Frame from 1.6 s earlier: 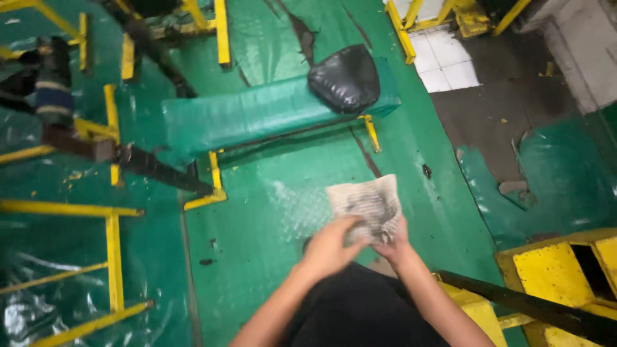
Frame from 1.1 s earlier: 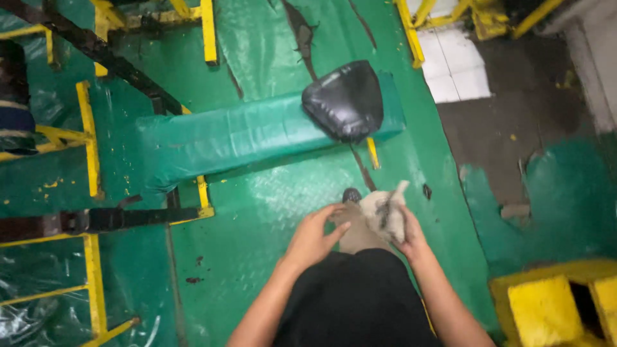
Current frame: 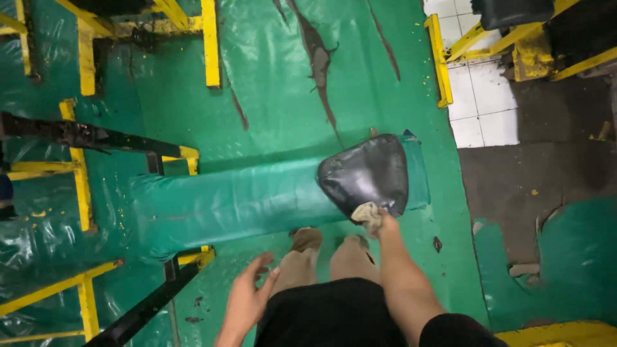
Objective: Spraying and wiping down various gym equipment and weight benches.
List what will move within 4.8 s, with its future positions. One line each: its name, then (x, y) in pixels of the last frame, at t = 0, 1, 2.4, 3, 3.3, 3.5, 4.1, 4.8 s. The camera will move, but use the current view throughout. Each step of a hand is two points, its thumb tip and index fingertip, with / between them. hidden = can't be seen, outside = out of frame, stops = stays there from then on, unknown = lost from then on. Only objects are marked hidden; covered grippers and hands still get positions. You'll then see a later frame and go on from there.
beige cleaning cloth: (367, 217) (373, 225) (127, 272) (346, 125) (290, 175) (307, 327) (242, 299) (163, 146)
black wedge-shaped cushion: (365, 176) (358, 187) (277, 179) (267, 203) (280, 214) (293, 178) (279, 191) (230, 175)
left hand: (277, 270)/(271, 253) (338, 199)/(344, 198) (231, 283)/(222, 253) (220, 298)/(207, 251) (268, 302)/(253, 254) (294, 288)/(280, 243) (260, 294)/(256, 253) (150, 295)/(166, 248)
right hand: (377, 205)/(372, 206) (383, 211)/(382, 213) (162, 292)/(135, 265) (352, 111)/(319, 103) (296, 230)/(265, 201) outside (261, 345)/(207, 310) (183, 178)/(178, 103)

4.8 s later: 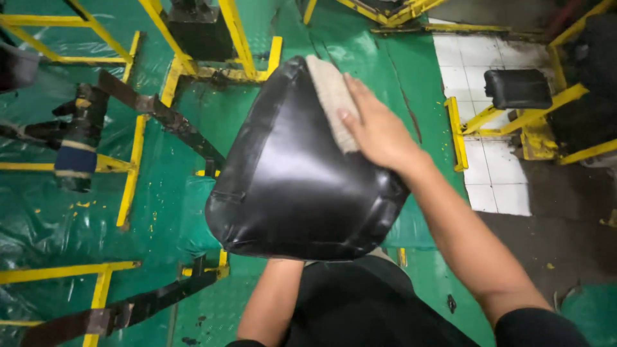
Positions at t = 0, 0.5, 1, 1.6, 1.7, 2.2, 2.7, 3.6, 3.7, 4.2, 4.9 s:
beige cleaning cloth: (334, 101) (274, 186) (389, 147) (473, 198) (469, 178) (456, 144) (361, 225) (335, 214) (353, 248) (381, 280) (408, 125)
black wedge-shaped cushion: (304, 172) (300, 147) (296, 159) (354, 186) (371, 195) (379, 177) (294, 181) (320, 191) (332, 195) (383, 204) (352, 186)
left hand: (247, 234)/(262, 204) (242, 241)/(263, 211) (278, 241)/(299, 212) (333, 242)/(356, 208) (338, 244)/(362, 206) (292, 243)/(328, 201) (274, 179)/(281, 166) (286, 220)/(303, 203) (298, 223)/(314, 206) (329, 232)/(348, 211) (282, 193)/(318, 175)
right hand: (342, 119)/(348, 81) (273, 231)/(238, 211) (384, 186)/(375, 159) (479, 213)/(481, 174) (471, 179)/(468, 153) (442, 154)/(435, 128) (362, 237)/(354, 209) (339, 241)/(323, 209) (368, 267)/(339, 241) (403, 304)/(367, 275) (391, 138)/(389, 111)

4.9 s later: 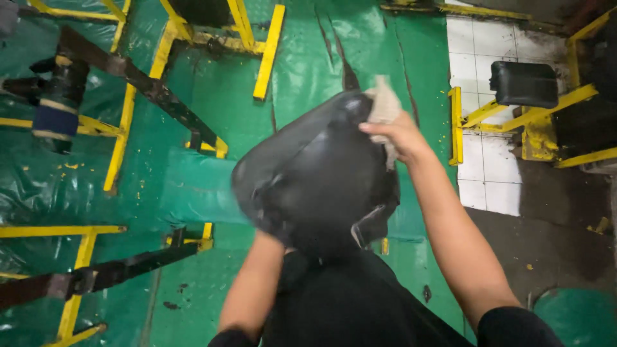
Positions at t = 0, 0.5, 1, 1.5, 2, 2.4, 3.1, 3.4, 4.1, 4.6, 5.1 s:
beige cleaning cloth: (385, 116) (397, 107) (257, 171) (311, 211) (418, 172) (432, 150) (411, 115) (442, 110) (418, 140) (493, 140) (413, 188)
black wedge-shaped cushion: (318, 175) (299, 159) (322, 164) (367, 178) (415, 229) (378, 216) (295, 170) (274, 161) (325, 165) (432, 209) (415, 197)
left hand: (242, 178)/(283, 161) (260, 182)/(249, 160) (266, 203)/(251, 170) (327, 208)/(309, 181) (409, 240)/(383, 212) (383, 257)/(354, 237) (256, 234)/(216, 199) (223, 207)/(197, 176) (306, 246)/(217, 167) (386, 258)/(378, 179) (402, 234)/(383, 210)
right hand: (364, 129)/(368, 98) (390, 101)/(382, 103) (256, 190)/(245, 160) (305, 244)/(293, 221) (417, 201)/(411, 177) (435, 144)/(425, 137) (389, 105)/(373, 98) (467, 113)/(442, 86) (413, 131)/(405, 116) (490, 147)/(478, 116) (396, 209)/(393, 182)

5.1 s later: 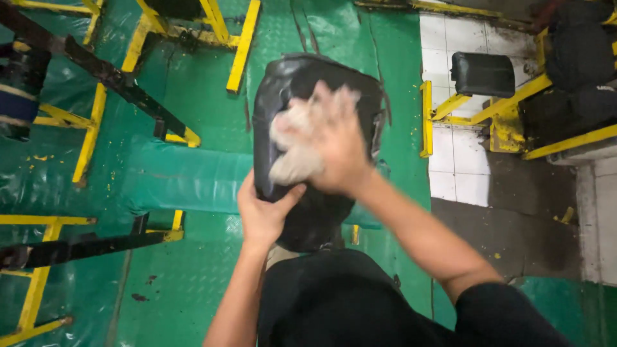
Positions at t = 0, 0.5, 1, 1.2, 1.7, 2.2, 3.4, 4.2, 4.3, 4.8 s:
beige cleaning cloth: (304, 137) (279, 54) (302, 55) (246, 152) (409, 128) (443, 106) (350, 102) (330, 109) (331, 121) (326, 180)
black wedge-shaped cushion: (313, 149) (232, 139) (223, 107) (235, 82) (282, 125) (342, 172) (256, 119) (249, 150) (259, 157) (280, 173)
left hand: (300, 186)/(284, 163) (223, 177)/(207, 142) (205, 162)/(192, 136) (207, 143)/(202, 120) (214, 175)/(218, 136) (289, 237)/(281, 176) (196, 171)/(184, 118) (190, 176)/(204, 126) (208, 178)/(223, 133) (286, 189)/(298, 171)
right hand: (291, 160)/(281, 129) (269, 57)/(278, 75) (259, 87)/(281, 49) (250, 169)/(250, 123) (379, 147)/(402, 101) (425, 134)/(434, 103) (340, 98)/(348, 73) (328, 108)/(325, 129) (328, 125)/(329, 150) (336, 169)/(337, 188)

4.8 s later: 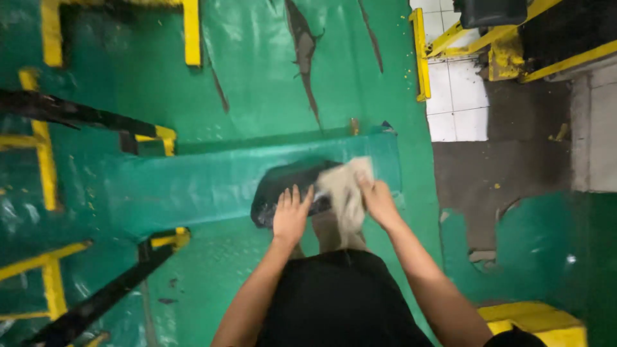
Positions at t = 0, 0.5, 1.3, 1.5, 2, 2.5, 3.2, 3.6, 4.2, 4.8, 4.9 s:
beige cleaning cloth: (346, 191) (316, 163) (382, 231) (394, 255) (363, 296) (486, 334) (573, 275) (578, 200) (606, 103) outside (564, 3)
black wedge-shaped cushion: (292, 191) (310, 165) (327, 181) (313, 219) (320, 303) (486, 338) outside outside outside outside outside
left hand: (303, 207)/(312, 185) (334, 214)/(329, 193) (317, 198)/(314, 166) (296, 209)/(285, 181) (260, 263)/(262, 252) (370, 258)/(361, 246) (464, 216)/(494, 213) (510, 145)/(496, 144) (558, 60)/(512, 56) outside outside
right hand: (356, 178)/(359, 195) (313, 166)/(314, 161) (382, 237)/(379, 232) (395, 257)/(397, 251) (398, 264)/(380, 249) (495, 325)/(488, 300) (570, 245)/(560, 223) (580, 163)/(564, 160) (599, 72)/(582, 71) outside outside

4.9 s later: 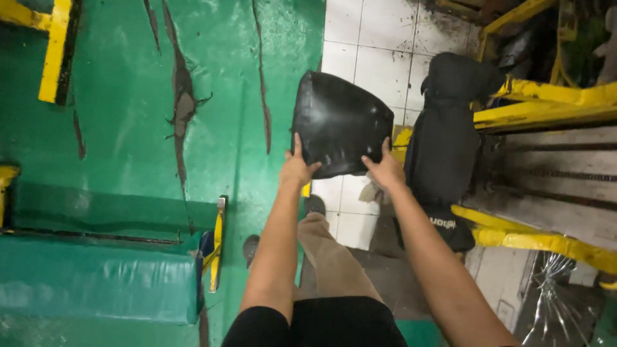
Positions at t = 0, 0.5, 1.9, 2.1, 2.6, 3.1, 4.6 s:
beige cleaning cloth: (372, 192) (382, 189) outside outside outside outside outside
black wedge-shaped cushion: (340, 125) (339, 132) outside outside outside hidden hidden
left hand: (319, 168)/(292, 134) (314, 181)/(291, 142) outside outside outside outside outside
right hand: (364, 158)/(387, 139) (372, 162)/(390, 157) outside outside outside outside outside

